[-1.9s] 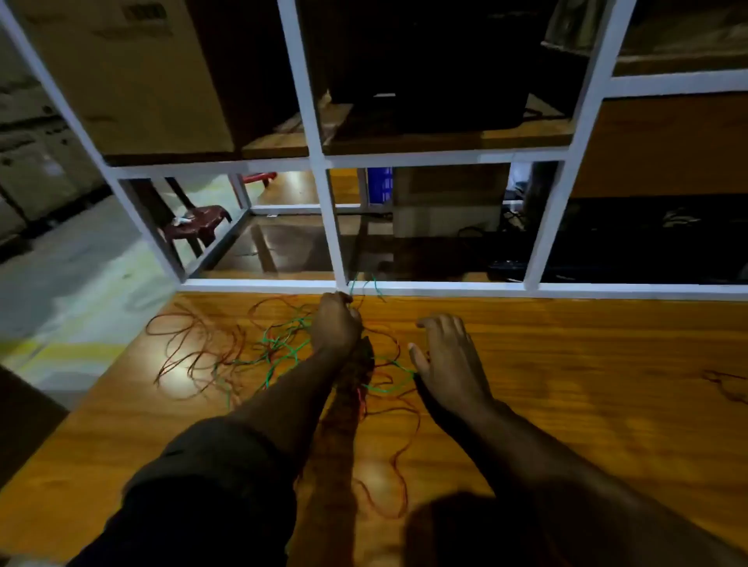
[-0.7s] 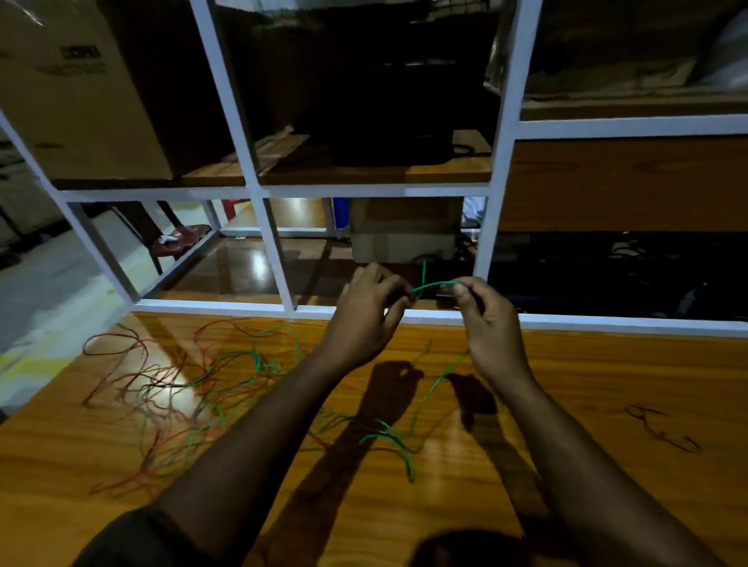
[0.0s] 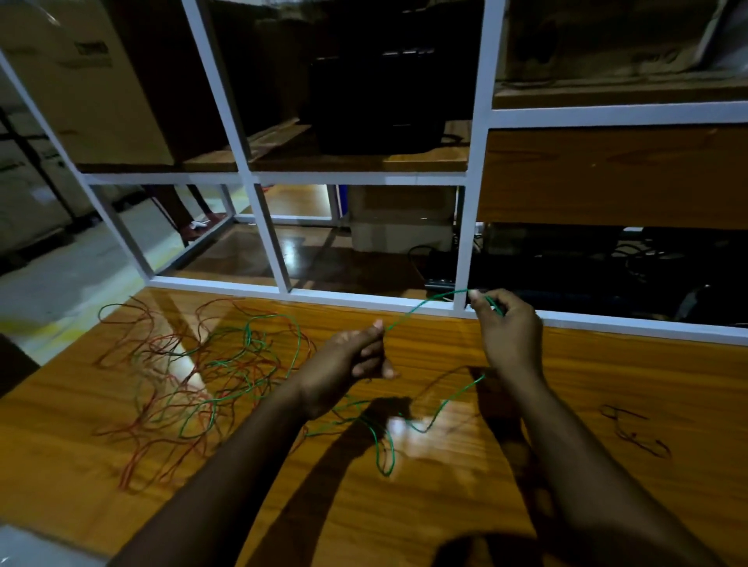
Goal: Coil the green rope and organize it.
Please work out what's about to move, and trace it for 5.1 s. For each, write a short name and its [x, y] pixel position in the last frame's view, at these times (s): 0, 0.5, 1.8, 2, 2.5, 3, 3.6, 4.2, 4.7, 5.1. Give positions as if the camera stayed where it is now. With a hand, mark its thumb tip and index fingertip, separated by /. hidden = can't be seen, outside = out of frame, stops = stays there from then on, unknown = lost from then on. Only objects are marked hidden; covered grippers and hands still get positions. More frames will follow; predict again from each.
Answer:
green rope: [380, 427] [354, 419] [335, 334] [335, 308] [344, 324] [334, 319] [328, 305] [357, 316] [307, 333] [353, 311]
left hand: [384, 323]/[368, 356] [303, 261]/[313, 277] [345, 291]/[332, 307] [339, 274]/[341, 282] [350, 306]/[353, 332] [326, 293]/[367, 312] [326, 279]/[336, 287] [346, 302]/[338, 318] [310, 259]/[323, 278] [347, 304]/[357, 334]
right hand: [476, 292]/[474, 305] [399, 338]/[393, 350] [387, 310]/[374, 318] [363, 331]/[351, 345] [356, 311]/[355, 323] [369, 286]/[377, 300] [318, 377]/[322, 389] [375, 282]/[382, 302] [314, 365]/[309, 378] [378, 284]/[378, 299]

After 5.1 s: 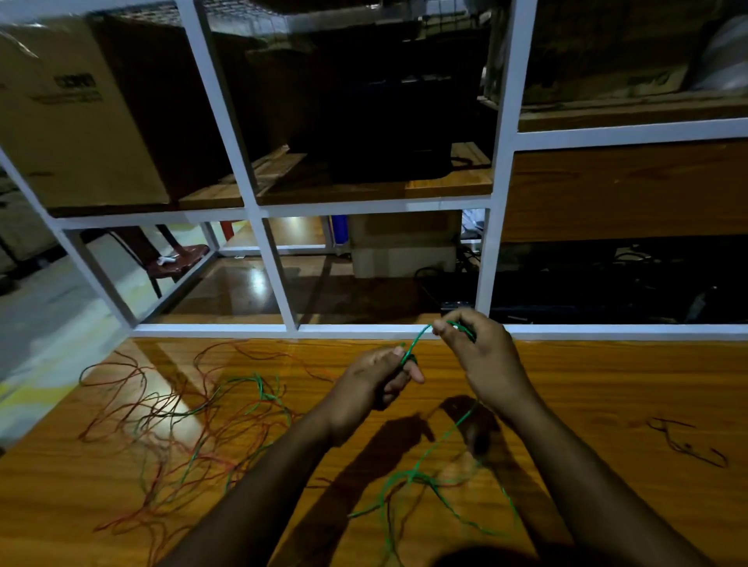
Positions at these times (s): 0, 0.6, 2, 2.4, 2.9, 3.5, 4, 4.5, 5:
green rope: [409, 353] [394, 384] [402, 396] [373, 377] [358, 360] [310, 303] [309, 293] [352, 314] [322, 315]
left hand: [401, 346]/[418, 378] [360, 311]/[376, 337] [396, 368]/[394, 400] [360, 345]/[343, 368] [347, 332]/[336, 350] [290, 285]/[287, 300] [284, 276]/[284, 290] [331, 291]/[333, 308] [305, 296]/[314, 305]
right hand: [434, 321]/[436, 337] [412, 402]/[410, 431] [401, 396]/[413, 399] [405, 395]/[408, 396] [435, 401]/[417, 391] [485, 379]/[481, 397] [472, 397]/[472, 423] [434, 379]/[417, 370] [453, 367]/[442, 366]

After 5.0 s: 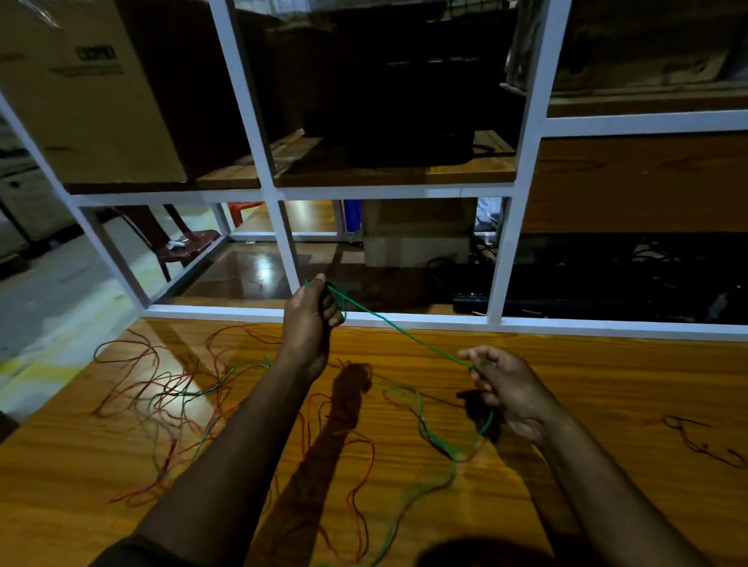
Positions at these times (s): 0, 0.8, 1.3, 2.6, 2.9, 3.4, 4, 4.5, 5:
green rope: [339, 298] [393, 356] [405, 331] [374, 307] [359, 307] [386, 321] [413, 346] [385, 332] [322, 261]
left hand: [323, 278]/[332, 288] [394, 327]/[393, 342] [410, 301]/[414, 319] [397, 307]/[381, 325] [379, 307]/[363, 329] [372, 283]/[384, 310] [405, 332]/[402, 367] [367, 301]/[357, 329] [287, 243]/[287, 267]
right hand: [470, 356]/[458, 355] [437, 349]/[432, 357] [425, 353]/[417, 372] [457, 348]/[448, 368] [450, 355]/[470, 381] [434, 353]/[439, 386] [445, 329]/[439, 336] [455, 350]/[440, 348] [478, 401]/[476, 422]

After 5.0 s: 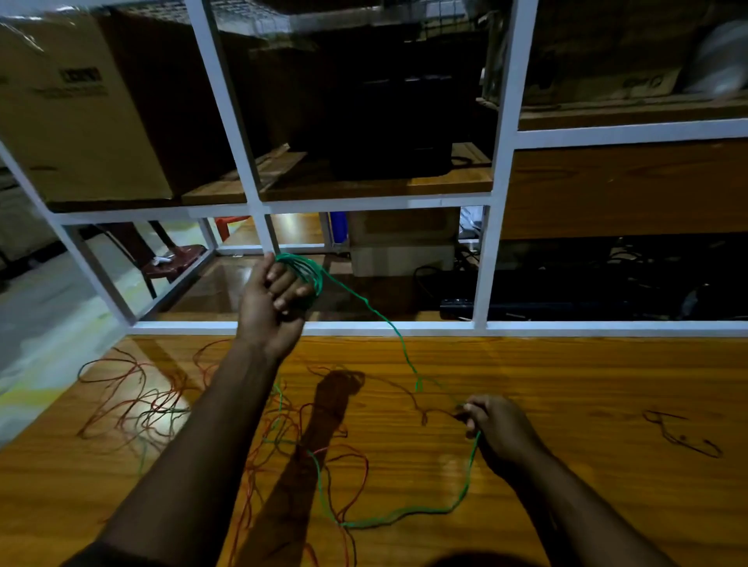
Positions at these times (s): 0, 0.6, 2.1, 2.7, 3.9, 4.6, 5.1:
green rope: [309, 272] [393, 317] [382, 340] [336, 314] [369, 312] [360, 354] [360, 352]
left hand: [274, 255]/[274, 279] [363, 287]/[367, 315] [405, 347]/[375, 358] [352, 305]/[348, 325] [379, 297]/[383, 308] [378, 353]/[367, 367] [358, 323]/[346, 342]
right hand: [466, 404]/[465, 424] [389, 350]/[383, 348] [429, 370]/[434, 375] [466, 346]/[455, 357] [403, 368]/[402, 370] [462, 335]/[453, 340] [457, 346]/[453, 353]

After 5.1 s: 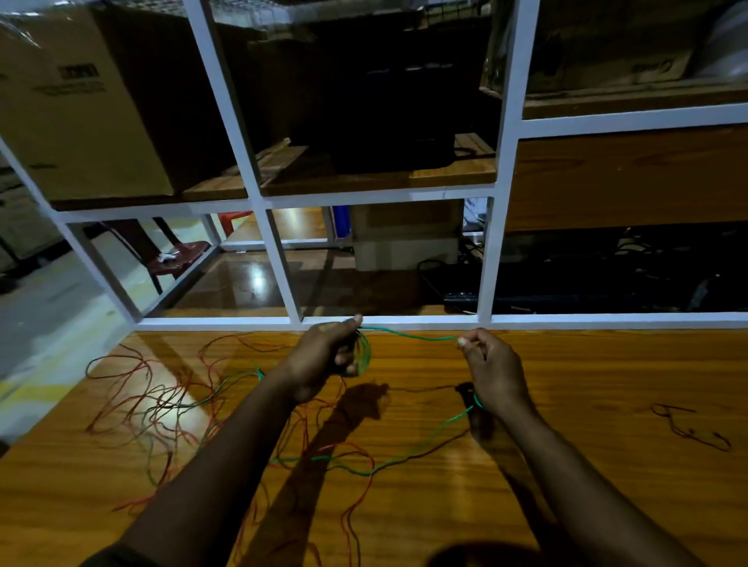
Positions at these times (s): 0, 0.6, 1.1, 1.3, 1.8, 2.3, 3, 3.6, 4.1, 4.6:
green rope: [363, 347] [362, 310] [373, 333] [347, 321] [326, 322] [378, 345] [416, 385] [352, 282] [350, 300] [380, 322]
left hand: [361, 318]/[349, 337] [367, 301]/[394, 306] [405, 353]/[381, 350] [378, 343]/[353, 335] [357, 335]/[329, 336] [405, 354]/[371, 367] [418, 354]/[403, 375] [329, 251]/[349, 248] [376, 311]/[373, 324] [395, 318]/[382, 342]
right hand: [461, 340]/[457, 347] [375, 398]/[374, 402] [462, 320]/[416, 345] [456, 346]/[445, 364] [486, 342]/[479, 364] [409, 378]/[403, 330] [484, 344]/[453, 325] [400, 396]/[380, 392] [418, 328]/[405, 340] [441, 317]/[434, 321]

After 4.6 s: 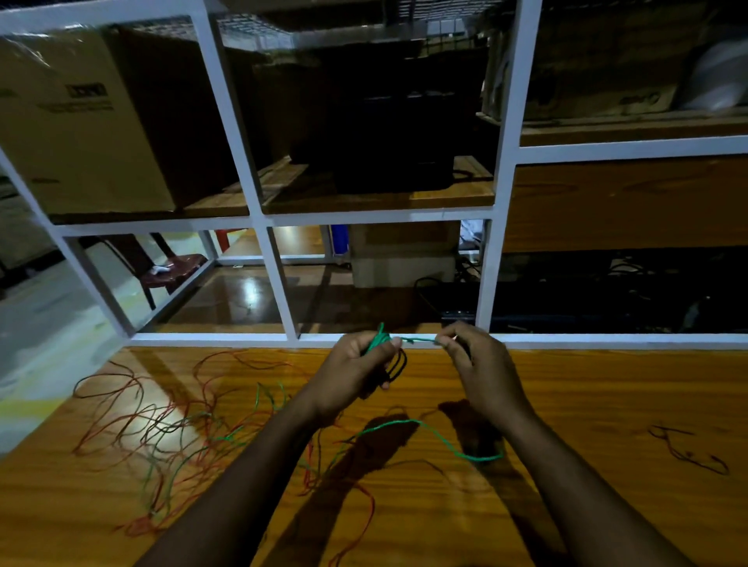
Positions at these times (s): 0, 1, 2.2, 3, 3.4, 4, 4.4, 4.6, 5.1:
green rope: [381, 343] [366, 326] [335, 288] [336, 285] [422, 358] [375, 323] [410, 318] [374, 307] [413, 353]
left hand: [397, 339]/[384, 363] [345, 290]/[356, 292] [342, 289]/[368, 293] [342, 287]/[368, 292] [406, 319]/[413, 354] [383, 322]/[390, 341] [386, 292]/[406, 316] [360, 281]/[385, 286] [405, 326]/[419, 365]
right hand: [441, 338]/[435, 342] [398, 388]/[390, 381] [388, 376]/[386, 385] [389, 393]/[386, 415] [429, 316]/[434, 343] [412, 336]/[415, 357] [433, 321]/[423, 337] [404, 355]/[399, 379] [433, 313]/[436, 329]

